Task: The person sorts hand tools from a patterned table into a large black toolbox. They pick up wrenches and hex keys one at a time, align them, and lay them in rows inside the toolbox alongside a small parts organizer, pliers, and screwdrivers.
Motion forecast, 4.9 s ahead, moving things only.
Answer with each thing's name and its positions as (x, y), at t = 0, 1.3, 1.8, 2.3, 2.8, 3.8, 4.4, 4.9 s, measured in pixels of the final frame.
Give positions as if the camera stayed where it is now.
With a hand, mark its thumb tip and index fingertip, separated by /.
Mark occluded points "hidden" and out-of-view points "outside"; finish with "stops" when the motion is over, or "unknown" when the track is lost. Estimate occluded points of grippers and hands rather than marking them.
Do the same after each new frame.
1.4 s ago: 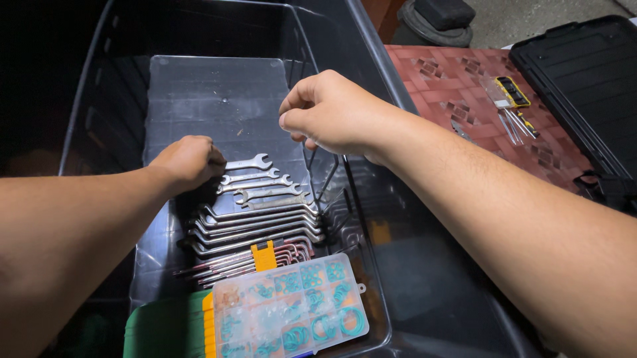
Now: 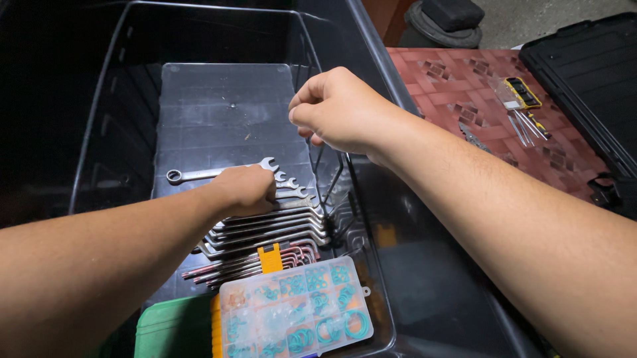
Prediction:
small silver open-end wrench: (267, 178) (267, 178) (260, 176) (262, 176) (262, 176) (237, 138) (232, 147) (231, 150)
medium silver open-end wrench: (274, 186) (274, 186) (274, 186) (274, 186) (274, 186) (274, 186) (274, 186) (254, 178)
left hand: (273, 210)/(265, 204) (264, 180)/(264, 172) (251, 179)/(252, 174) (253, 178)/(252, 172) (252, 182)/(249, 174) (232, 139)/(234, 133) (229, 149)/(232, 144) (226, 152)/(233, 146)
right hand: (296, 116)/(292, 118) (296, 112)/(294, 119) (295, 115)/(293, 119) (292, 131)/(295, 138) (296, 132)/(301, 138) (269, 136)/(273, 141) (271, 166)/(269, 160) (275, 172)/(272, 166)

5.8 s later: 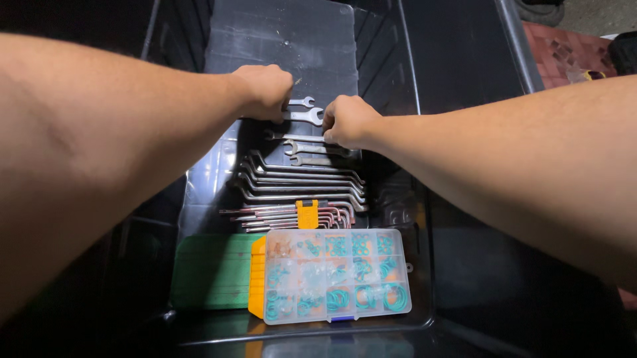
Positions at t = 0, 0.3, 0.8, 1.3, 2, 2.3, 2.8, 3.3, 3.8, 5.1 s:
medium silver open-end wrench: (303, 138) (302, 138) (304, 140) (310, 137) (313, 137) (305, 112) (294, 101) (285, 102) (287, 104) (289, 108)
left hand: (278, 123)/(280, 111) (277, 128)/(274, 113) (295, 131)/(297, 121) (294, 138)/(299, 130) (298, 137)/(300, 132) (294, 117)/(295, 112) (278, 105)/(280, 101) (274, 103)/(278, 97) (273, 105)/(275, 101) (275, 103)/(282, 101)
right hand: (329, 138)/(326, 131) (327, 142)/(325, 135) (324, 124)/(323, 119) (334, 90)/(333, 92) (339, 113)/(343, 117) (335, 102)/(341, 106) (334, 104)/(334, 109) (329, 123)/(324, 117) (332, 131)/(323, 119) (335, 137)/(319, 126)

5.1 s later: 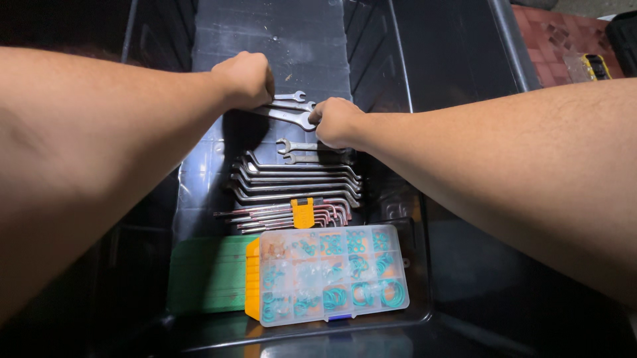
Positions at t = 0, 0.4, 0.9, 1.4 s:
left hand: (264, 98)/(272, 96) (268, 99)/(268, 91) (249, 105)/(252, 99) (250, 108)/(252, 101)

